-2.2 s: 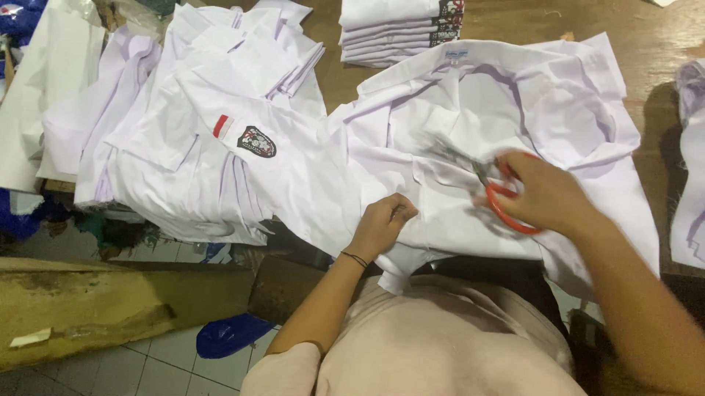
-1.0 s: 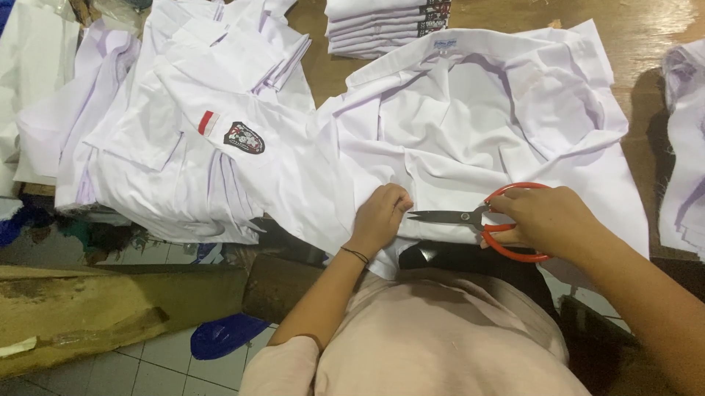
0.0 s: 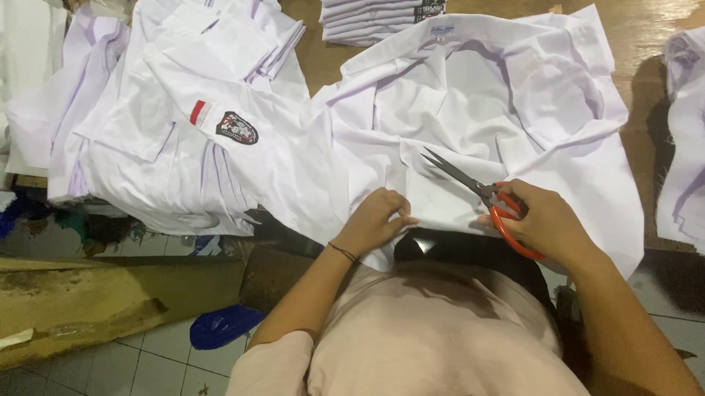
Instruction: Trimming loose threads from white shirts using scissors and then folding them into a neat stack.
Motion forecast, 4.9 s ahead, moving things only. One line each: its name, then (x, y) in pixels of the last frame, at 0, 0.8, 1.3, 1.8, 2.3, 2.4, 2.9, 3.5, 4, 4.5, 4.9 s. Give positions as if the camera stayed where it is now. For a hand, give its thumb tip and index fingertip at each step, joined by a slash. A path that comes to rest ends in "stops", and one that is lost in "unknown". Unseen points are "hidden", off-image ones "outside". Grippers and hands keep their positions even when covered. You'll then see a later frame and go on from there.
red-handled scissors: (486, 192) (476, 158) (505, 116) (513, 97) (533, 129) (529, 147) (468, 211) (459, 197) (477, 199) (466, 239) (459, 240)
white collared shirt with badge: (454, 141) (453, 150) (454, 148) (452, 139) (447, 132) (447, 132) (445, 134) (445, 134) (444, 129) stops
left hand: (418, 220)/(406, 218) (410, 226)/(422, 188) (405, 243)/(432, 210) (376, 182)/(374, 193) (377, 240)/(358, 227) (396, 252)/(365, 232) (360, 220)/(356, 220) (417, 231)/(411, 226) (415, 199)/(410, 176) (408, 198)/(410, 188) (424, 197)/(404, 188)
right hand: (478, 222)/(493, 202) (484, 184)/(492, 163) (512, 143)/(517, 126) (519, 120)/(527, 111) (503, 142)/(531, 142) (498, 162)/(516, 161) (446, 222)/(448, 214) (420, 215)/(442, 205) (437, 208)/(453, 197) (451, 245)/(456, 239) (443, 249)/(452, 245)

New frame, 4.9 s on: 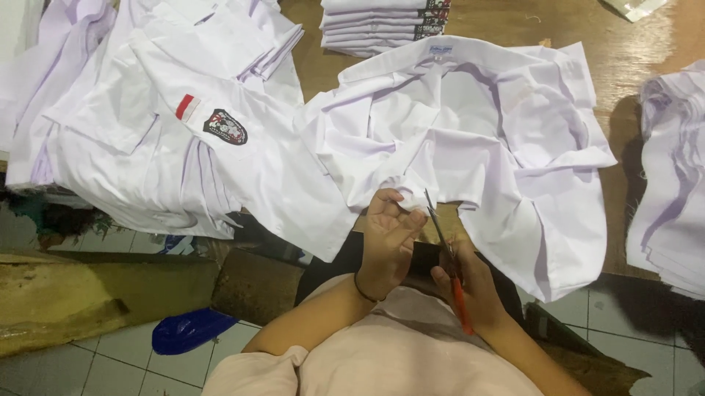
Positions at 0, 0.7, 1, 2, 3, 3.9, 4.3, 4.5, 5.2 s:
red-handled scissors: (449, 257) (453, 255) (451, 253) (447, 251) (498, 241) (620, 246) (684, 245) outside (603, 241)
white collared shirt with badge: (443, 145) (444, 145) (443, 145) (442, 144) (441, 146) (450, 166) (451, 161) (454, 161) (444, 162)
left hand: (420, 213)/(400, 202) (430, 215)/(410, 205) (429, 213)/(409, 205) (430, 215)/(410, 210) (378, 211)/(367, 202) (483, 239)/(524, 222) (434, 173)/(442, 175) (405, 169)/(415, 176) (498, 219)/(503, 191)
right hand: (434, 265)/(443, 262) (441, 266)/(446, 278) (440, 262)/(445, 275) (441, 262)/(446, 277) (489, 245)/(471, 252) (572, 252)/(616, 251) (635, 241)/(638, 242) (671, 234)/(654, 238) (576, 253)/(590, 237)

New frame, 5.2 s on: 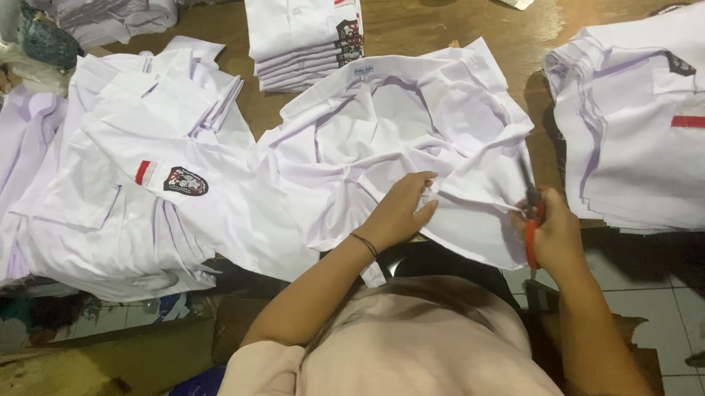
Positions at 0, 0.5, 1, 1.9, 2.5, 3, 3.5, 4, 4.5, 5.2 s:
red-handled scissors: (533, 202) (530, 223) (546, 203) (662, 263) (631, 232) (499, 180) (405, 112) (369, 112) (365, 120) (365, 120)
white collared shirt with badge: (386, 167) (385, 169) (383, 169) (412, 174) (405, 173) (387, 178) (379, 175) (378, 169) (376, 168) (369, 162)
left hand: (436, 205)/(436, 180) (463, 198)/(474, 184) (473, 191)/(466, 198) (459, 241)/(472, 219) (399, 216)/(404, 191) (310, 152)/(315, 141) (267, 153)/(275, 125) (307, 142)/(308, 134) (309, 142)/(304, 141) (294, 129)/(297, 137)
right hand: (515, 219)/(523, 202) (498, 238)/(510, 232) (497, 213)/(521, 216) (649, 240)/(691, 227) (610, 227)/(642, 195) (473, 188)/(479, 189) (379, 129)/(390, 128) (347, 122)/(362, 122) (346, 131)/(358, 131) (345, 130)/(355, 131)

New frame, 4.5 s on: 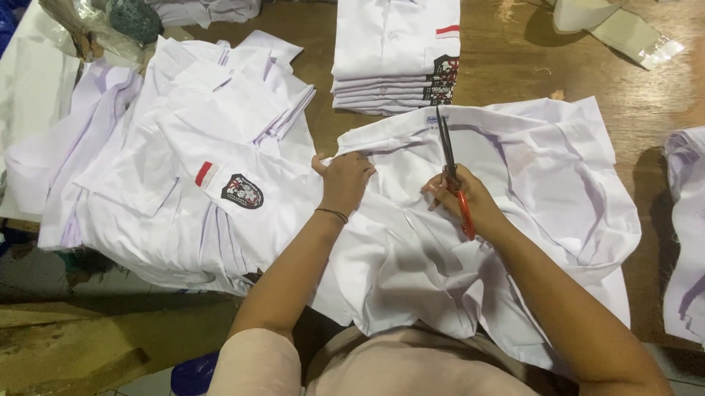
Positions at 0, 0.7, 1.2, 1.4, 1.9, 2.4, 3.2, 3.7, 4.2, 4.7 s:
red-handled scissors: (453, 178) (452, 178) (453, 177) (454, 178) (455, 174) (460, 155) (487, 124) (488, 127) (524, 112) (531, 148)
white collared shirt with badge: (446, 222) (442, 219) (443, 218) (443, 219) (444, 215) (444, 214) (451, 222) (455, 229) (456, 224) (452, 239)
left hand: (373, 171)/(368, 169) (364, 161)/(365, 168) (371, 165)/(375, 159) (375, 164)/(377, 161) (373, 143)/(373, 145) (357, 150)/(379, 132) (357, 162)/(386, 92) (359, 183)/(390, 161) (359, 221)/(351, 170) (337, 228)/(333, 192)
right hand: (429, 186)/(440, 187) (428, 185)/(436, 185) (429, 184)/(437, 184) (430, 184)/(438, 184) (430, 182)/(438, 183) (431, 161)/(441, 162) (437, 159)/(465, 116) (452, 143)/(471, 127) (489, 123)/(512, 108) (488, 156)/(513, 150)

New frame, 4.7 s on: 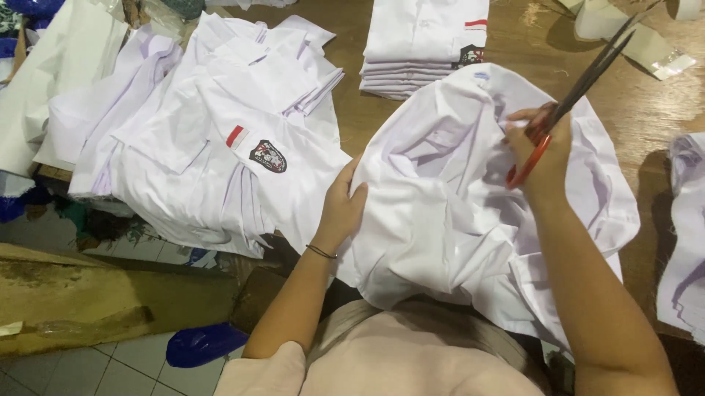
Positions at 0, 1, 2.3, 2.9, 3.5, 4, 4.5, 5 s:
red-handled scissors: (550, 121) (539, 173) (637, 223) (631, 222) (667, 216) (552, 239) (545, 230) (569, 227)
white collared shirt with badge: (468, 201) (465, 201) (446, 204) (449, 206) (461, 201) stops
left hand: (363, 184)/(362, 152) (382, 167)/(381, 166) (302, 146)/(301, 128) (525, 152)/(519, 151) (535, 139)/(525, 151) (531, 148)/(529, 157) (526, 149)/(525, 157) (526, 147)/(522, 158)
right hand: (509, 128)/(533, 122) (508, 181)/(522, 179) (625, 239)/(654, 246) (622, 237)/(649, 244) (639, 225)/(672, 237) (587, 241)/(542, 262) (584, 231)/(531, 258) (562, 253)/(596, 238)

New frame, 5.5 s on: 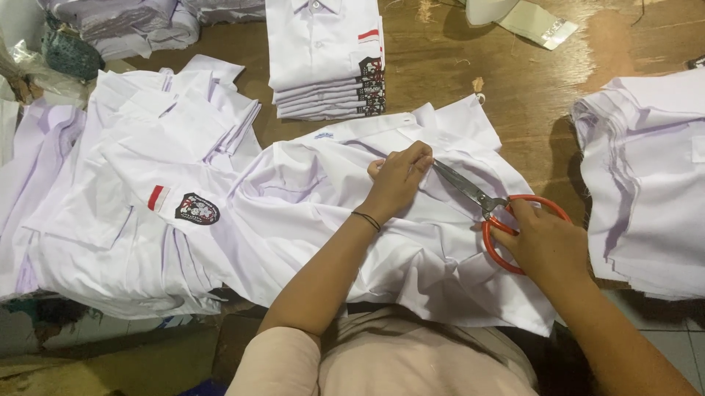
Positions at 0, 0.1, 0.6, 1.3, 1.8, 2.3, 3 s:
red-handled scissors: (488, 204) (488, 201) (494, 203) (470, 194) (474, 194) (539, 164) (531, 149)
left hand: (427, 155)/(429, 168) (427, 155)/(428, 167) (421, 145)/(422, 156) (418, 141)/(421, 149) (409, 134)/(412, 141) (390, 200)/(393, 193) (389, 159)/(393, 155)
right hand: (492, 227)/(519, 216) (494, 223)/(522, 221) (485, 227)/(518, 213) (471, 219)/(494, 203) (474, 214)/(495, 198) (537, 184)/(554, 189) (532, 168)/(548, 157)

